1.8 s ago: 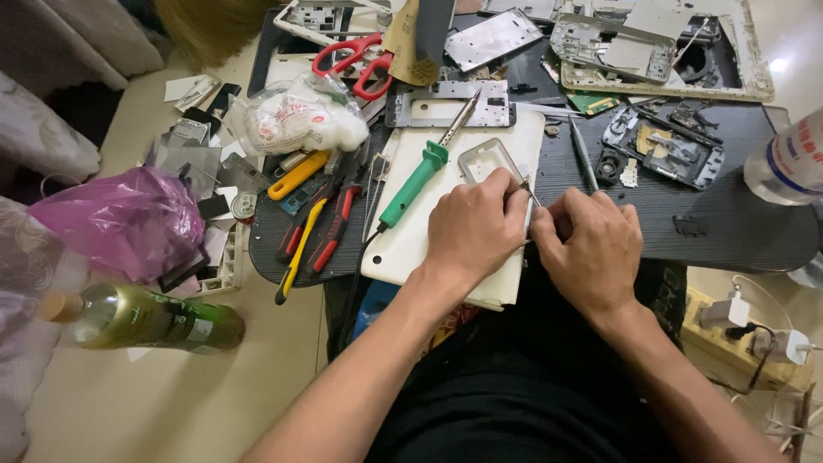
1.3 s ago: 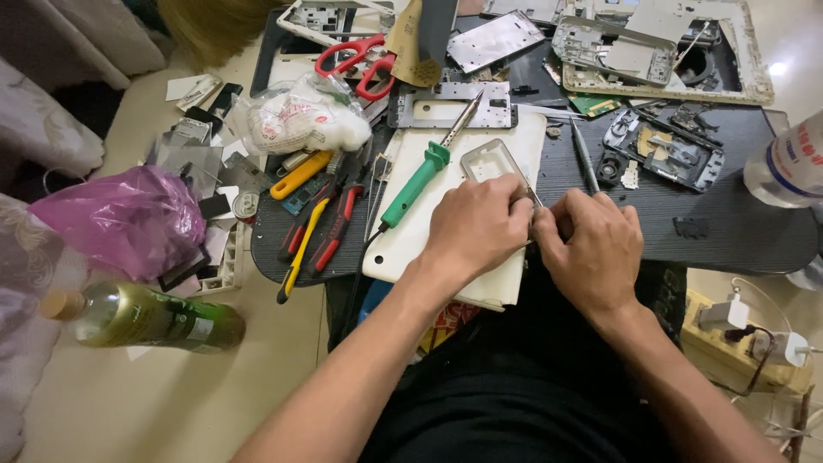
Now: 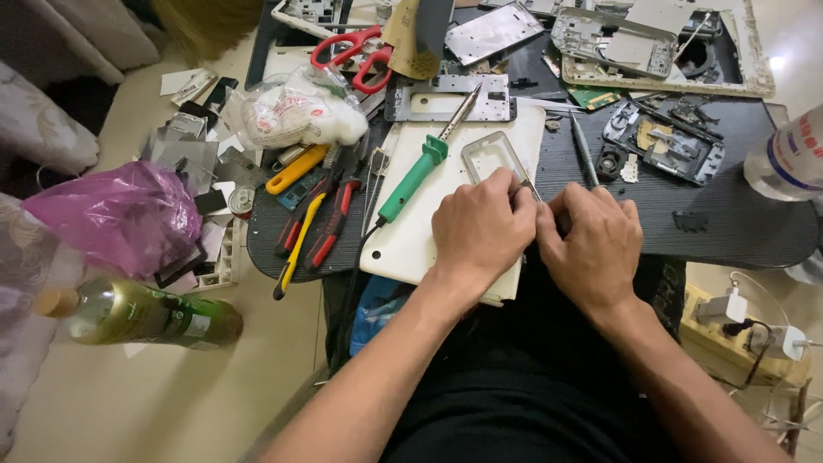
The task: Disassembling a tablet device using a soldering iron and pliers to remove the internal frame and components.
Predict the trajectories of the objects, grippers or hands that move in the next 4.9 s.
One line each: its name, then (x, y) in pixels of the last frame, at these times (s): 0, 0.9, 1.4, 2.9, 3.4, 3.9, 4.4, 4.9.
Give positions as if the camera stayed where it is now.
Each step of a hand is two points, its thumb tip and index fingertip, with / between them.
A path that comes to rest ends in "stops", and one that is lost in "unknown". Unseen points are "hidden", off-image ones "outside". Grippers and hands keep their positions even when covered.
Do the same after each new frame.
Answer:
silver phone bezel frame: (504, 175) (540, 155) (547, 173) (532, 194) stops
green soldering iron: (430, 154) (430, 154) (430, 154) (451, 200) (445, 195) stops
left hand: (523, 195)/(513, 207) (503, 167)/(494, 169) (471, 185)/(464, 185) (435, 214)/(428, 217) (427, 212)/(419, 222) (424, 213)/(408, 234) (432, 212)/(424, 213) (431, 209)/(395, 225)
right hand: (537, 205)/(555, 220) (595, 155)/(591, 164) (618, 132)/(599, 155) (587, 152)/(569, 177) stops

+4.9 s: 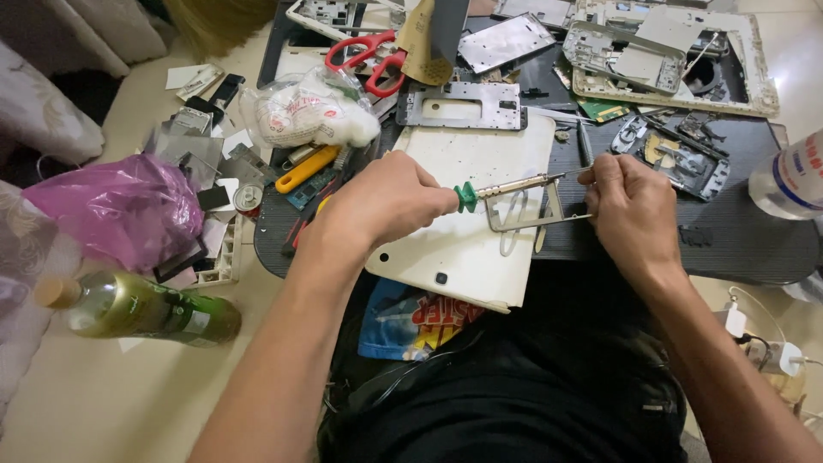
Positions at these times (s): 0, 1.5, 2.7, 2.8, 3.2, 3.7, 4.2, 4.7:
silver phone bezel frame: (541, 201) (538, 203) (539, 204) (528, 202) (503, 162) (548, 185) (576, 179) (562, 172)
green soldering iron: (458, 199) (456, 199) (447, 176) (463, 183) (435, 142) (500, 164) (432, 157) (407, 133)
left hand: (443, 210)/(407, 224) (440, 208)/(401, 218) (455, 184)/(444, 211) (480, 200)/(455, 220) (467, 167)/(463, 188) (521, 189)/(510, 202) (414, 182)/(442, 150) (386, 130)/(414, 139)
right hand: (595, 161)/(580, 187) (592, 162)/(579, 191) (590, 149)/(566, 171) (572, 146)/(554, 169) (554, 136)/(517, 149) (525, 175)/(541, 161) (561, 194)/(574, 162) (544, 185)/(557, 168)

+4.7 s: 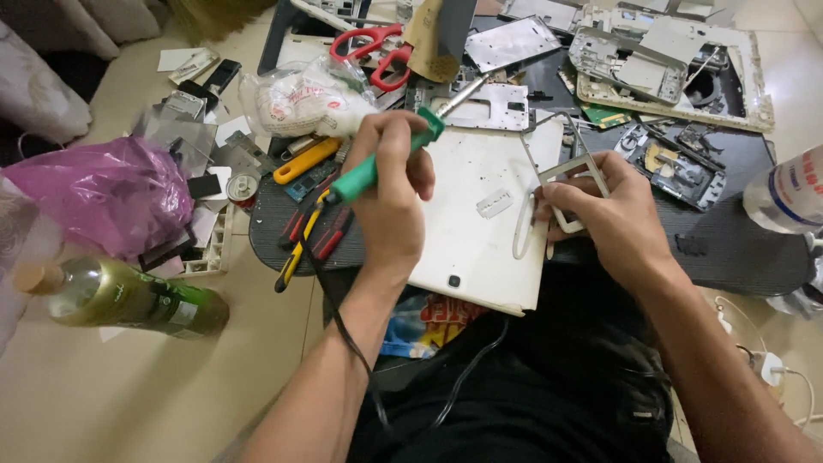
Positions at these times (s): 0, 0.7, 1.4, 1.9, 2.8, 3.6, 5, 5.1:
silver phone bezel frame: (567, 177) (564, 176) (551, 167) (549, 164) (543, 166) (543, 162) (551, 165) (551, 165)
green soldering iron: (419, 131) (438, 182) (441, 185) (435, 178) (434, 178) (433, 177) (452, 182) (461, 187)
left hand: (400, 127)/(426, 138) (409, 150)/(430, 180) (433, 148)/(434, 186) (429, 147)/(430, 179) (425, 143)/(429, 179) (425, 146)/(429, 182) (450, 166)/(440, 192) (460, 171)/(454, 196)
right hand: (549, 189)/(561, 174) (546, 192)/(563, 175) (539, 192)/(554, 176) (542, 192)/(558, 171) (540, 194)/(550, 179) (535, 190)/(551, 178) (536, 188)/(560, 198) (536, 188)/(563, 196)

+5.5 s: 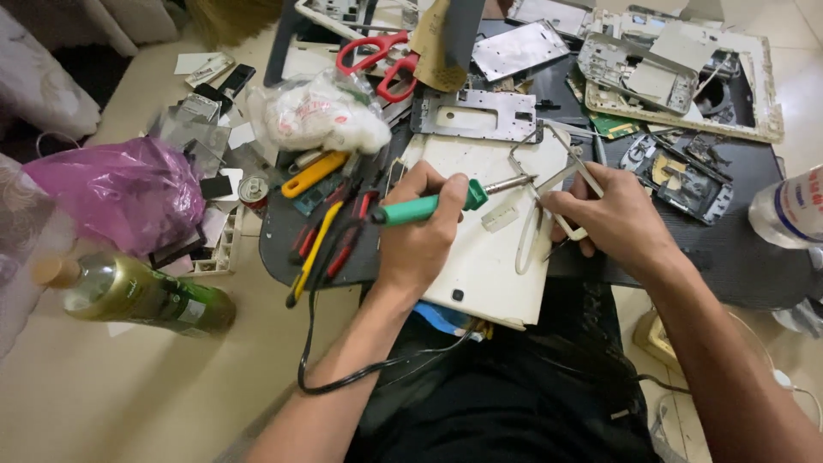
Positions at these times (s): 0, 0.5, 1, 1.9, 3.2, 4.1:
silver phone bezel frame: (556, 177) (560, 176) (560, 178) (559, 176) (558, 176) (579, 176)
green soldering iron: (463, 197) (465, 189) (454, 176) (470, 196) (493, 219) (474, 182)
left hand: (461, 182)/(451, 210) (463, 168)/(459, 196) (449, 152)/(449, 182) (471, 170)/(461, 205) (507, 202)/(486, 224) (453, 201)/(483, 185)
right hand: (543, 202)/(575, 211) (556, 205)/(579, 217) (545, 202)/(570, 217) (548, 202)/(578, 217) (549, 206)/(577, 213) (565, 194)/(575, 181)

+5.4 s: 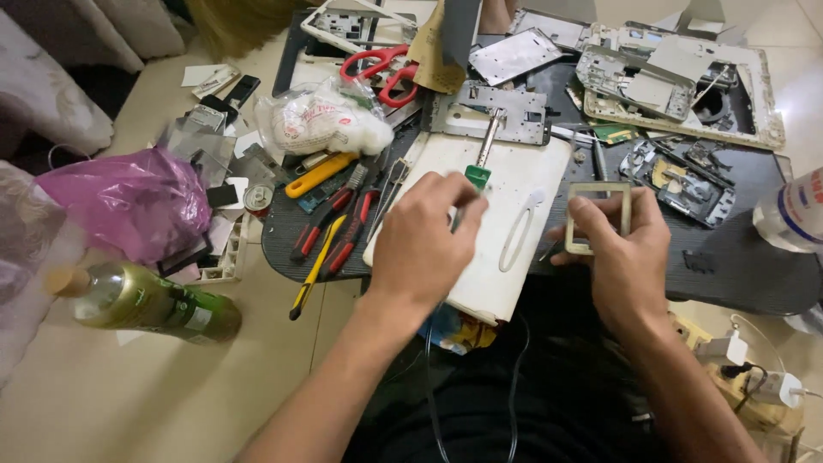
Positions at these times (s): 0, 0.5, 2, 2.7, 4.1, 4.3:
silver phone bezel frame: (599, 199) (603, 192) (588, 207) (558, 198) stops
green soldering iron: (476, 181) (445, 166) stops
razor blade: hidden hidden (551, 222) (529, 208) (520, 206) hidden
left hand: (486, 203)/(473, 208) (443, 201)/(439, 198) (533, 246)/(516, 241) (508, 211)/(515, 209) (495, 208)/(509, 206) (515, 218)/(515, 210)
right hand: (581, 202)/(600, 209) (573, 203)/(608, 204) (569, 215)/(595, 214) (547, 226)/(563, 200) (543, 217)/(560, 203) (542, 223)/(560, 207)

